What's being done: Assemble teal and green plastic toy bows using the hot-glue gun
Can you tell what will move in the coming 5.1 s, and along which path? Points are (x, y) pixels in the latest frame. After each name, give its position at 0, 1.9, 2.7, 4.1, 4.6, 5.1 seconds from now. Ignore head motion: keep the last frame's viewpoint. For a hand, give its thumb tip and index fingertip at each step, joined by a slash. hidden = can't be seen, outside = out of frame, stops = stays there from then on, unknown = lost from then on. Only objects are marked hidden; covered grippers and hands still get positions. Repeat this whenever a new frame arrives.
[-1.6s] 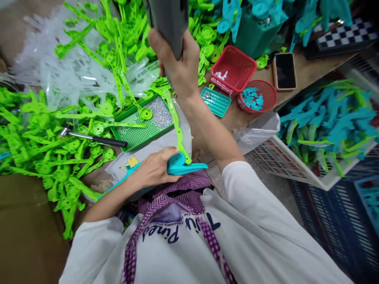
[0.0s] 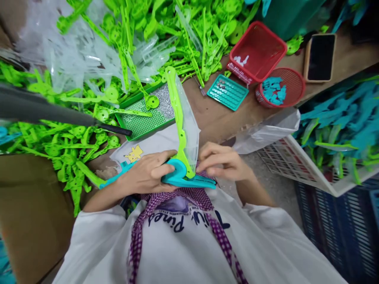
teal and green toy bow: (169, 172) (167, 182) (169, 181) (149, 151) (133, 157) (133, 157)
small thin screwdriver: (203, 92) (211, 100) (222, 174) (209, 131) (198, 109) (192, 100)
left hand: (178, 190)/(173, 171) (177, 199)/(170, 180) (176, 193)/(186, 162) (184, 161)/(186, 133) (218, 256)/(229, 242) (174, 215)/(192, 213)
right hand: (204, 167)/(199, 165) (208, 104)/(211, 107) (224, 174)/(224, 176) (209, 131)/(208, 132) (189, 107)/(194, 97) (184, 101)/(188, 100)

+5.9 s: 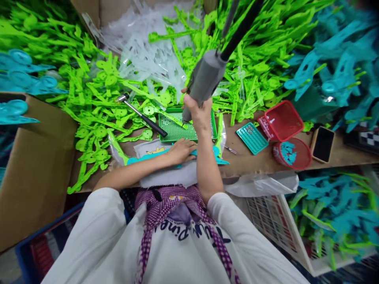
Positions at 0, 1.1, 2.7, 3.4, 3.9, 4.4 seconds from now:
grey corded electric screwdriver: (203, 83) (186, 82) (309, 147) (291, 158) (274, 159) (270, 152)
left hand: (195, 156)/(197, 149) (194, 157)/(196, 149) (212, 153)/(211, 153) (233, 161)/(230, 163) stops
right hand: (181, 94)/(179, 92) (179, 90)/(171, 94) (261, 155)/(227, 137) (270, 163)/(235, 150) (253, 165)/(231, 152) (248, 153)/(229, 145)

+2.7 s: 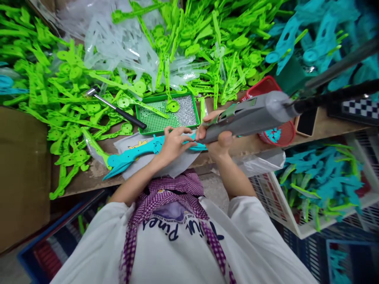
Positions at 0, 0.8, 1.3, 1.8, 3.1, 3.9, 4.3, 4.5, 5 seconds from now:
grey corded electric screwdriver: (249, 117) (251, 134) (240, 137) (231, 131) (122, 76) (112, 71) (103, 88) stops
left hand: (193, 140)/(193, 141) (217, 146)/(214, 149) (218, 148)/(213, 151) (218, 148)/(214, 149) (154, 106)/(147, 100) (155, 111)/(144, 101) (146, 129)/(138, 115) (142, 143)/(133, 127) (138, 155)/(134, 145)
right hand: (227, 135)/(200, 122) (243, 143)/(213, 135) (230, 148)/(211, 138) (222, 136)/(208, 130) (258, 99)/(255, 100) (153, 121)/(155, 123) (172, 122)/(178, 127) (180, 135)/(183, 140) (179, 136)/(182, 140)

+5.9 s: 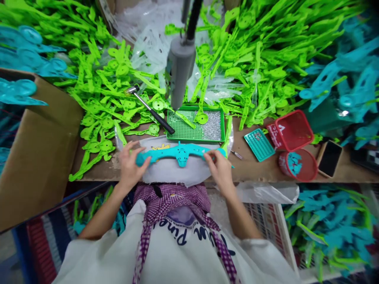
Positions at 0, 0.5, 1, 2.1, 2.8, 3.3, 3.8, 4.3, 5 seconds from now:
teal and green toy bow: (182, 153) (184, 157) (181, 154) (182, 151) (179, 144) (180, 141) (185, 149) (182, 160) (186, 158)
left hand: (147, 156)/(143, 148) (129, 166)/(122, 158) (116, 156)/(121, 154) (106, 153)/(108, 147) (225, 163)/(218, 151) (234, 154)/(226, 149) (185, 167)/(186, 157) (173, 169)/(177, 158) (178, 167)/(181, 157)
right hand: (199, 154)/(199, 158) (142, 172)/(141, 170) (137, 166)/(139, 168) (244, 135)/(245, 138) (265, 132)/(259, 139) (274, 133)/(268, 139) (258, 151)/(258, 153) (243, 157)/(237, 160) (266, 168)/(264, 167)

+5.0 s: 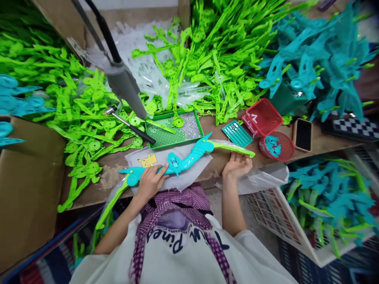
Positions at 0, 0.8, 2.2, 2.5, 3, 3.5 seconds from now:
teal and green toy bow: (174, 163) (165, 169) (167, 165) stops
small black-handled hammer: (131, 127) (121, 124) (215, 169) (214, 169) (231, 167) (231, 170)
left hand: (166, 174)/(168, 163) (159, 178)/(160, 168) (158, 177)/(167, 167) (157, 176)/(166, 167) (156, 175)/(166, 167) (159, 175)/(168, 166)
right hand: (246, 156)/(246, 155) (142, 135)/(140, 132) (214, 174)/(212, 175) (212, 173)/(212, 180) (225, 169)/(223, 178) (232, 174)/(230, 185)

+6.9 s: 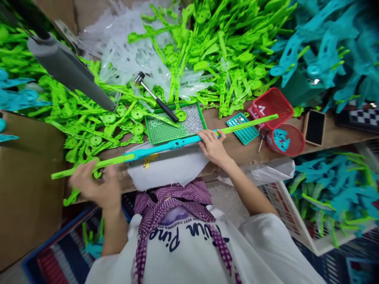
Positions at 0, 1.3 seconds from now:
teal and green toy bow: (176, 144) (162, 140)
left hand: (110, 166)/(95, 156) (137, 137)/(135, 139)
right hand: (198, 141)/(193, 133) (206, 134)/(203, 128)

